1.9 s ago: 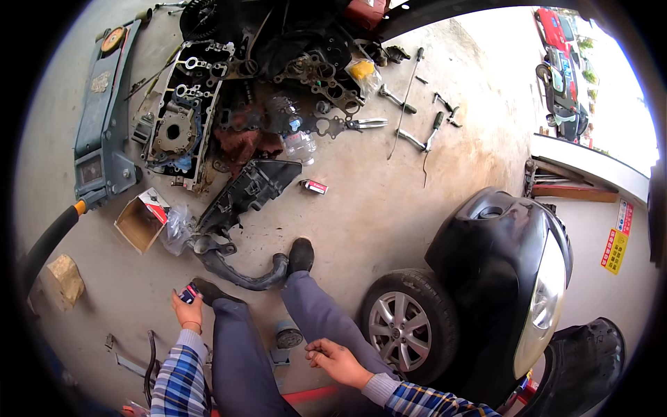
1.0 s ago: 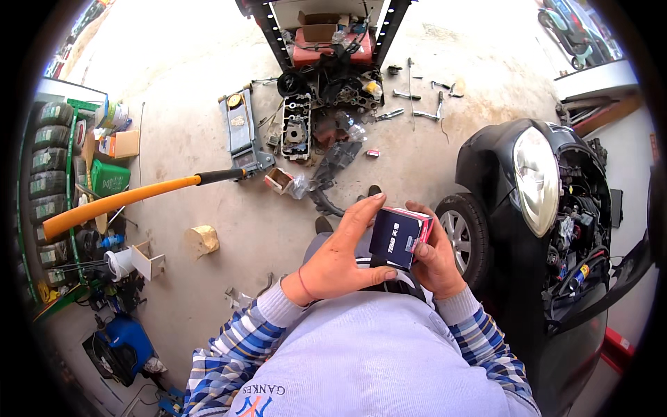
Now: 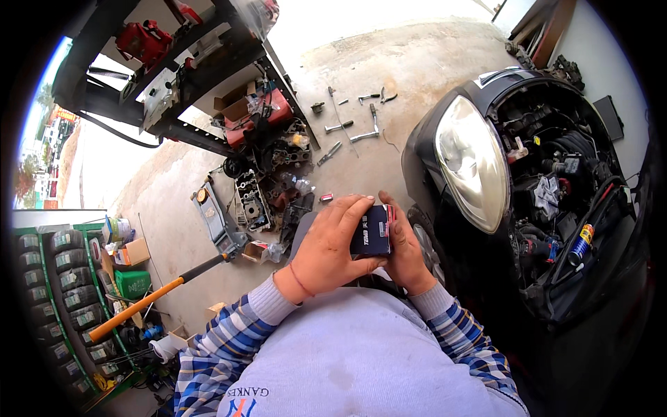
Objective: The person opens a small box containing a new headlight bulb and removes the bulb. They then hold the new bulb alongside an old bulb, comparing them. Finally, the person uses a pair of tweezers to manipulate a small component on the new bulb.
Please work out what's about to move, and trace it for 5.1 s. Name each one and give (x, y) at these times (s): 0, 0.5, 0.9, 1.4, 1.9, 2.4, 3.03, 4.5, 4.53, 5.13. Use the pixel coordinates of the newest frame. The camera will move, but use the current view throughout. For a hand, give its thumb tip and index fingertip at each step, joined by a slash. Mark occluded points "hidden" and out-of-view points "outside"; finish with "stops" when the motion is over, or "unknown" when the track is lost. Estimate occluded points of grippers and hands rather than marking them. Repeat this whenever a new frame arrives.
small navy and red cardboard box: (372, 230) (410, 181) (403, 153) (417, 113) (415, 101) (412, 75) (437, 26) outside outside (511, 3)
left hand: (375, 255)/(372, 199) (393, 194)/(427, 159) (388, 156)/(434, 134) (407, 128)/(438, 98) (419, 99)/(433, 91) (397, 88)/(431, 65) (428, 28)/(441, 18) outside outside outside/(516, 3)
right hand: (393, 221)/(377, 198) (419, 195)/(422, 167) (412, 160)/(418, 151) (419, 126)/(430, 116) (433, 140)/(428, 125) (420, 87)/(436, 79) (439, 38)/(454, 39) outside outside outside/(507, 6)

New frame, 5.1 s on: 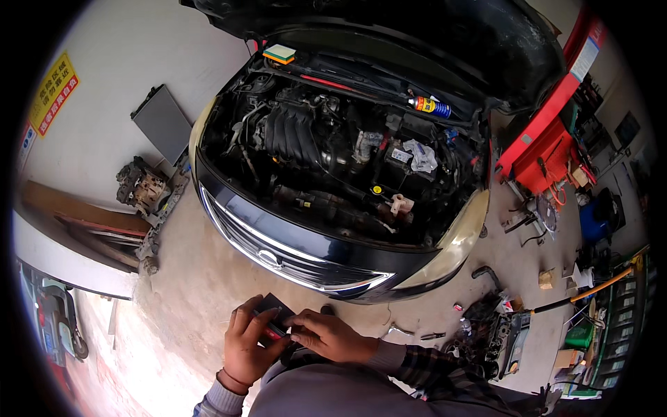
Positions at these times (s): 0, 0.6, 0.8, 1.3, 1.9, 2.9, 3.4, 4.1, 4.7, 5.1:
small navy and red cardboard box: (273, 319) (265, 292) (256, 301) (270, 344) (341, 403) (414, 391) (466, 368) (535, 358) (562, 343) (574, 313)
left hand: (287, 338)/(277, 312) (262, 307)/(267, 282) (249, 313)/(261, 291) (262, 356)/(283, 344) (327, 413)/(349, 404) (398, 404)/(425, 395) (451, 368)/(463, 369) (523, 358)/(541, 354) (565, 346)/(568, 331) (578, 310)/(575, 311)
right hand: (297, 337)/(290, 322) (275, 315)/(282, 302) (260, 320)/(269, 308) (267, 361)/(284, 358) (330, 415)/(346, 410) (408, 408)/(410, 396) (466, 377)/(462, 376) (537, 370)/(533, 361) (562, 358)/(557, 352) (573, 321)/(575, 324)

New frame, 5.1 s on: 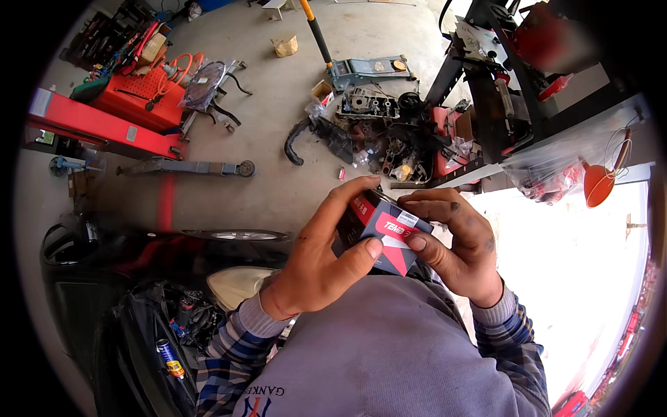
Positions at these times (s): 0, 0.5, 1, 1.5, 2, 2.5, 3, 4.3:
small navy and red cardboard box: (385, 231) (323, 201) (350, 97) (356, 49) (375, 31) (396, 52) (421, 60) (359, 79)
left hand: (381, 246)/(370, 181) (329, 220)/(322, 158) (348, 139)/(343, 88) (347, 70)/(356, 53) (356, 50)/(350, 16) (387, 61)/(384, 47) (411, 70)/(403, 50) (366, 71)/(355, 69)
right hand: (408, 241)/(413, 208) (358, 219)/(363, 181) (384, 102)/(375, 82) (371, 54)/(386, 49) (375, 40)/(411, 43) (391, 70)/(431, 57) (418, 73)/(445, 67) (383, 88)/(387, 79)

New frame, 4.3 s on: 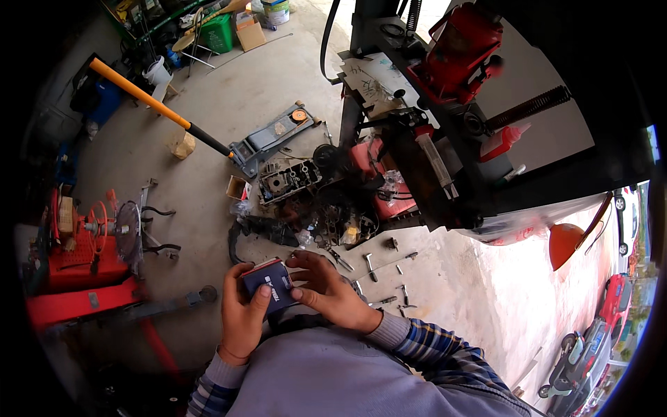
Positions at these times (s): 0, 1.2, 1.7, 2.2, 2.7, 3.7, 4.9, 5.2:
small navy and red cardboard box: (269, 288) (302, 312) (333, 324) stops
left hand: (271, 283)/(258, 262) (311, 338)/(280, 287) (332, 355)/(317, 339) (332, 357)/(322, 345) (328, 360)/(319, 348) stops
right hand: (299, 291)/(297, 253) (334, 327)/(321, 302) (358, 309)/(325, 279) (359, 307)/(319, 276) (357, 310)/(316, 280) (356, 311)/(311, 286) stops

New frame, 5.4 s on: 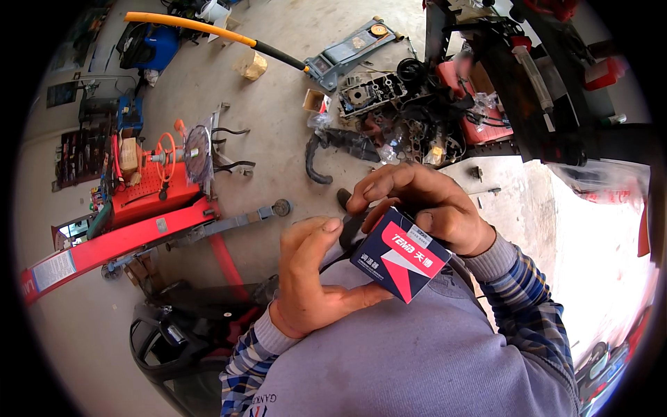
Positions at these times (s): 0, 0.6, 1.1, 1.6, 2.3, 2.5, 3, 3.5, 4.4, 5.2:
small navy and red cardboard box: (399, 252) (385, 240) (374, 225) (328, 212) (263, 224) (285, 234) (355, 281) (419, 373) (447, 407) outside
left hand: (387, 283)/(361, 234) (373, 265)/(376, 248) (378, 271)/(347, 188) (323, 228)/(304, 189) (265, 222)/(260, 212) (287, 236)/(281, 225) (368, 278)/(337, 277) (424, 376)/(405, 370) (444, 413)/(450, 404) outside
right hand: (423, 224)/(370, 191) (415, 256)/(394, 182) (399, 269)/(389, 178) (340, 243)/(333, 174) (425, 222)/(431, 215) (488, 244)/(490, 245) (395, 185)/(393, 184) (388, 311)/(384, 307) (301, 399)/(293, 398) outside

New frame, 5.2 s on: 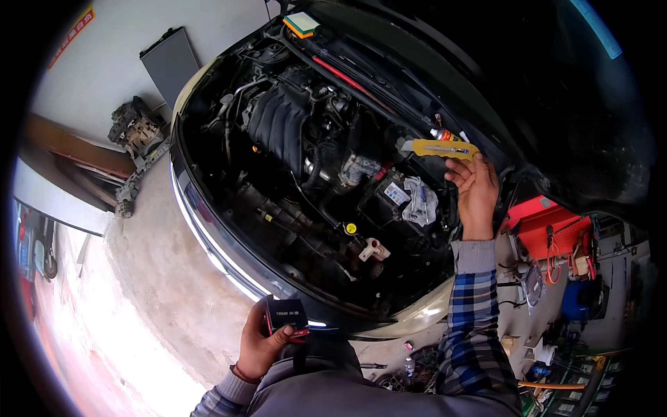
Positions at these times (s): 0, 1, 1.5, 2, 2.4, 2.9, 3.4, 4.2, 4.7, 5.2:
small navy and red cardboard box: (286, 318) (304, 403) (316, 411) (328, 406) (335, 405) (359, 412) outside (494, 414) (508, 403) (520, 393)
yellow utility knife: (442, 149) outside outside outside outside (363, 412) (375, 398) hidden hidden hidden
left hand: (293, 330)/(273, 296) outside/(308, 363) outside/(323, 375) outside/(338, 374) outside/(351, 368) outside/(376, 393) outside/(439, 405) (492, 412)/(507, 413) (509, 397)/(517, 409) (518, 390)/(533, 393)
right hand: (477, 154)/(468, 152) outside outside outside outside outside (350, 409)/(348, 405) outside (504, 403)/(499, 411) (517, 393)/(510, 398)

